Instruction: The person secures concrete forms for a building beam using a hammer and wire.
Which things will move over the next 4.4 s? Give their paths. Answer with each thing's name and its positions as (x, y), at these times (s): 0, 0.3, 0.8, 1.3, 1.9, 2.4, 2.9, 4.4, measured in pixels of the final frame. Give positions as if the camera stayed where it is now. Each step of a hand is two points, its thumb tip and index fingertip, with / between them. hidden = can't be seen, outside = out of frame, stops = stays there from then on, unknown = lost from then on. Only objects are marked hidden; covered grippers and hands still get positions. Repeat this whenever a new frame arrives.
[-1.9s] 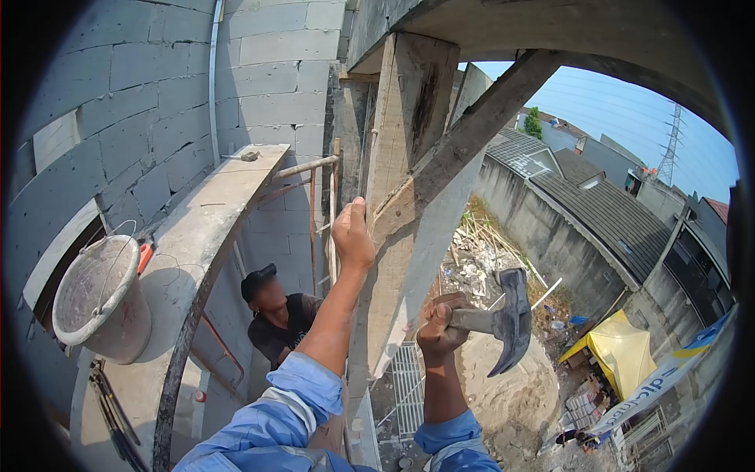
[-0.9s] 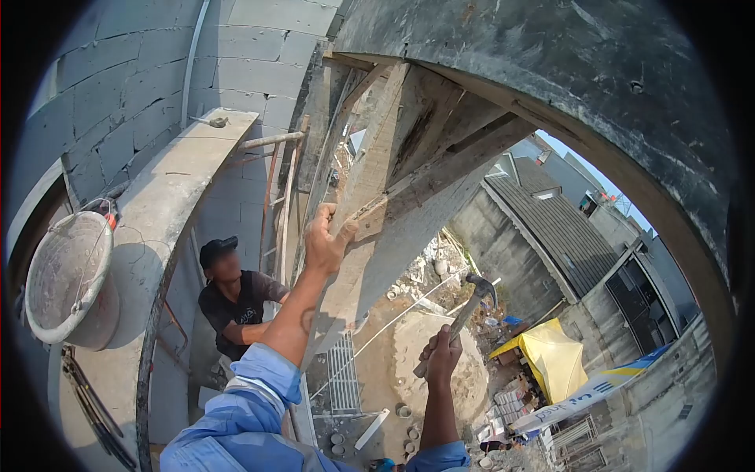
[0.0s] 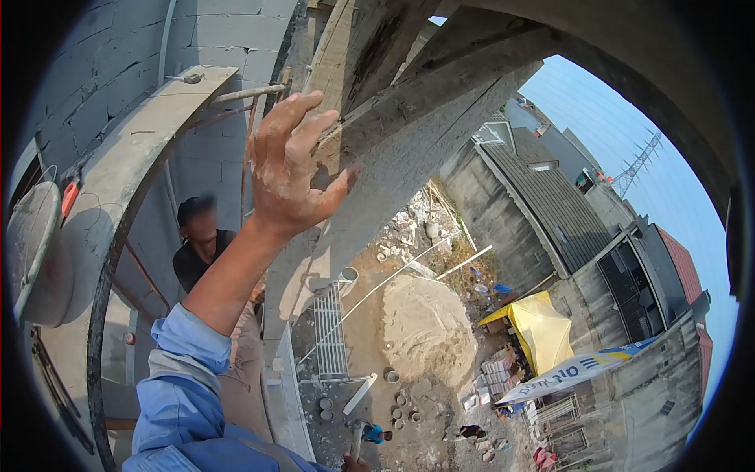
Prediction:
claw hammer with wooden handle: (356, 444) (365, 433) (355, 423) (363, 426) (171, 238) (106, 183) stops
left hand: (359, 161)/(327, 104) (486, 93)/(503, 36) (473, 87)/(482, 32) (478, 74)/(479, 43) (489, 90)/(483, 54) (492, 91)/(487, 58) (476, 83)/(474, 66) unknown
right hand: (357, 455)/(351, 461) (351, 447)/(342, 449) (335, 445)/(329, 444) (357, 447)/(355, 450) (180, 281)/(187, 248) (198, 288)/(200, 273) (679, 247)/(668, 218) (691, 145)/(673, 114)

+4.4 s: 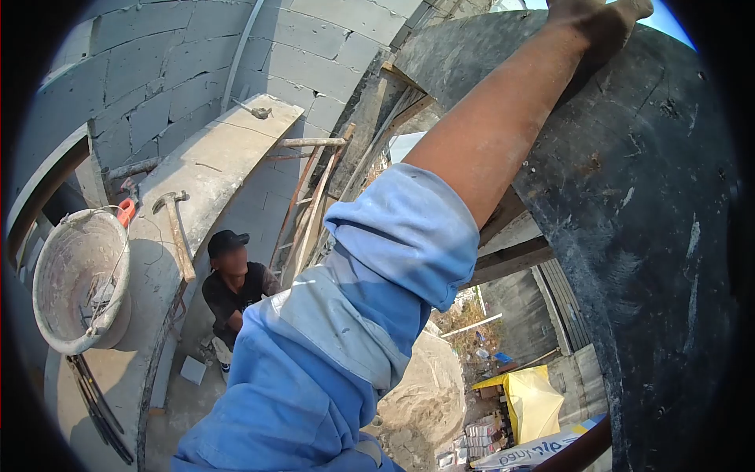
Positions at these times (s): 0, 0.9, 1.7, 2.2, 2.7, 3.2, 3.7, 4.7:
left hand: (631, 32)/(589, 6) (590, 150)/(549, 127) (595, 160)/(551, 133) (642, 203)/(601, 169) (673, 252)/(642, 211) (626, 287)/(593, 246) (534, 317)/(505, 276) (602, 78)/(575, 62)
right hand: (669, 329)/(668, 298) (519, 294)/(503, 295) (482, 301)/(466, 299) outside/(460, 424) unknown

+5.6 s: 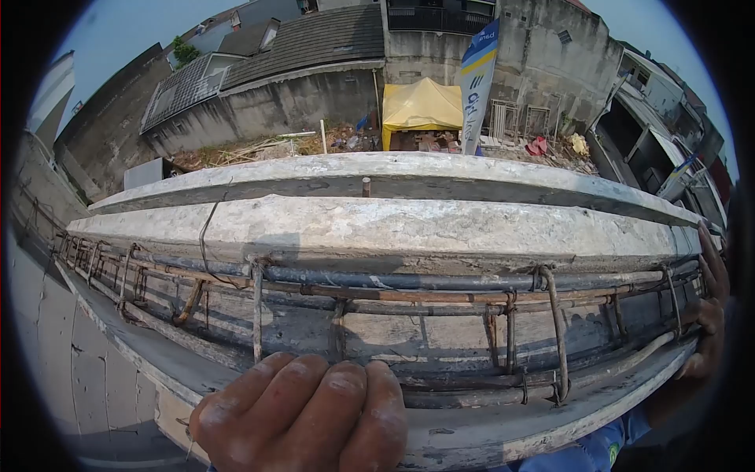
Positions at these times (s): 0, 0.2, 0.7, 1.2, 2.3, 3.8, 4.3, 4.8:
left hand: (422, 404)/(383, 378) (415, 396)/(386, 369) (460, 447)/(366, 370) (441, 470)/(366, 413) outside/(378, 411) (405, 438)/(386, 318) (394, 396)/(388, 273) (391, 366)/(381, 227)
right hand: (676, 399)/(684, 335) (665, 403)/(684, 334) (689, 369)/(675, 329) outside (584, 245)/(576, 221) outside outside outside

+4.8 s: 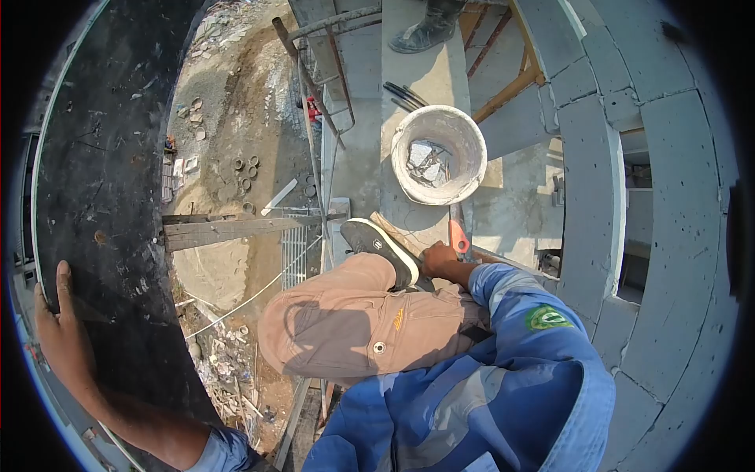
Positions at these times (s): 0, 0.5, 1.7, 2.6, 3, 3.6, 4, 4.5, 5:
claw hammer with wooden handle: (405, 240) (447, 245) (523, 120) (518, 139) (482, 132) (455, 59) outside hidden hidden
metal nails: hidden hidden hidden hidden (441, 143) (239, 240) (72, 368) (102, 415) outside
left hand: (63, 271)/(39, 280) (67, 264)/(39, 281) (514, 168)/(512, 158) (456, 157)/(452, 157) (450, 141)/(448, 142) (73, 191)/(83, 190) (61, 342)/(73, 342) (72, 336)/(80, 339) outside/(144, 452)
right hand: (426, 269)/(432, 259) (471, 272)/(472, 258) (520, 136)/(515, 140) (502, 160)/(500, 152) (481, 159)/(481, 162) (412, 101)/(413, 90) (402, 201)/(424, 165) unknown

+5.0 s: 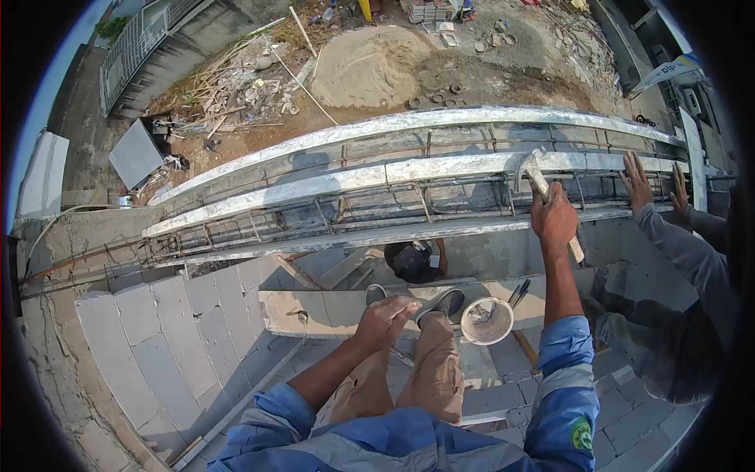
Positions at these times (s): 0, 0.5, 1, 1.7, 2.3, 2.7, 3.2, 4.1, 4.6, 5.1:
metal nails: (399, 313) (387, 367) (370, 431) hidden hidden hidden hidden hidden hidden hidden
left hand: (405, 315)/(410, 307) (367, 404)/(362, 400) (377, 434)/(377, 424) (386, 136)/(383, 133) (448, 114)/(449, 122) (461, 114)/(457, 122) (462, 115)/(458, 121) (462, 114)/(463, 124) (466, 108)/(461, 113) (465, 108)/(460, 115)
right hand: (536, 190)/(550, 197) (536, 190)/(549, 194) (534, 193)/(544, 195) (536, 194)/(549, 193) (538, 202)/(549, 198) stops

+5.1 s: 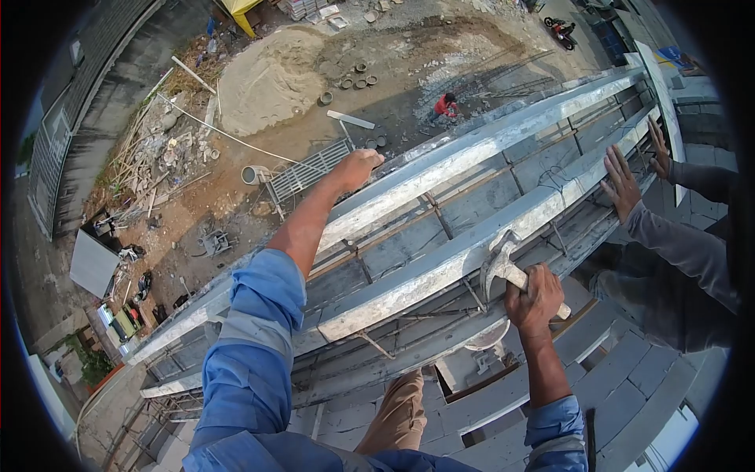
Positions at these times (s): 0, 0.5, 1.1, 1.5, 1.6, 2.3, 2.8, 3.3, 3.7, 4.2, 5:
claw hammer with wooden handle: (523, 281) (522, 281) (525, 281) (535, 283) (526, 311) (374, 284) (381, 260) (409, 265) (420, 218) (431, 186) (438, 177)
metal nails: hidden hidden hidden (422, 204) (416, 208) (408, 206) (404, 205) (369, 174) (386, 173) (377, 177) (377, 178)
left hand: (382, 158)/(379, 163) (387, 216)/(378, 182) (400, 200)/(382, 179) (417, 212)/(425, 207) (418, 211)/(427, 208) (401, 206)/(414, 203) (401, 206)/(411, 203) (379, 174)/(382, 170) (382, 177)/(387, 170) (388, 180)/(389, 170) (386, 183)/(388, 172)
right hand: (513, 277)/(526, 273) (514, 278)/(528, 275) (517, 281)/(529, 278) (524, 280)/(533, 288) (523, 290)/(514, 302) (362, 283)/(345, 286) (366, 251)/(355, 254) (384, 266)/(380, 266) (421, 246)/(435, 208) (445, 215)/(433, 171) (461, 199)/(438, 163)

